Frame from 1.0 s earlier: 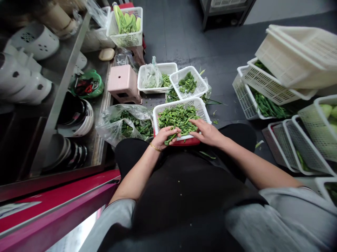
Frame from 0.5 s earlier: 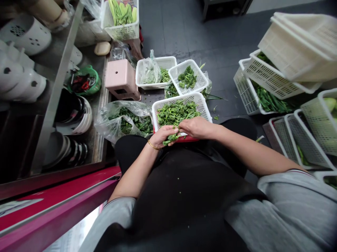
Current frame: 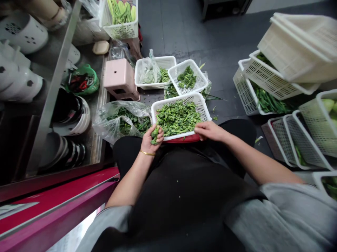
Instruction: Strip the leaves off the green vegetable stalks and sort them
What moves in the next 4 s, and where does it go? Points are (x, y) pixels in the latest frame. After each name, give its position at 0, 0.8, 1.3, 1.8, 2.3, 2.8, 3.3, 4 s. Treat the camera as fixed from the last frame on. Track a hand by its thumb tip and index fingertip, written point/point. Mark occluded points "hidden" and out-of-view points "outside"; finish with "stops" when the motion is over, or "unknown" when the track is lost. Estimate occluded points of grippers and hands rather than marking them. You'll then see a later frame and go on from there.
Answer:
handful of green vegetable stalks: (155, 134) (163, 120) (164, 128) (178, 126) (162, 130) (174, 118) (173, 128) (167, 127)
left hand: (159, 123)/(159, 128) (171, 117)/(170, 113) (172, 122)/(171, 120) (178, 128)/(180, 125) (168, 126)/(166, 130) (183, 120)/(182, 119) (176, 121)/(175, 126) (175, 123)/(175, 118)
right hand: (192, 134)/(192, 137) (187, 117)/(185, 116) (178, 112)/(183, 117) (182, 123)/(185, 124) (179, 113)/(179, 109) (186, 112)/(185, 114) (181, 128)/(184, 131) (190, 109)/(193, 109)

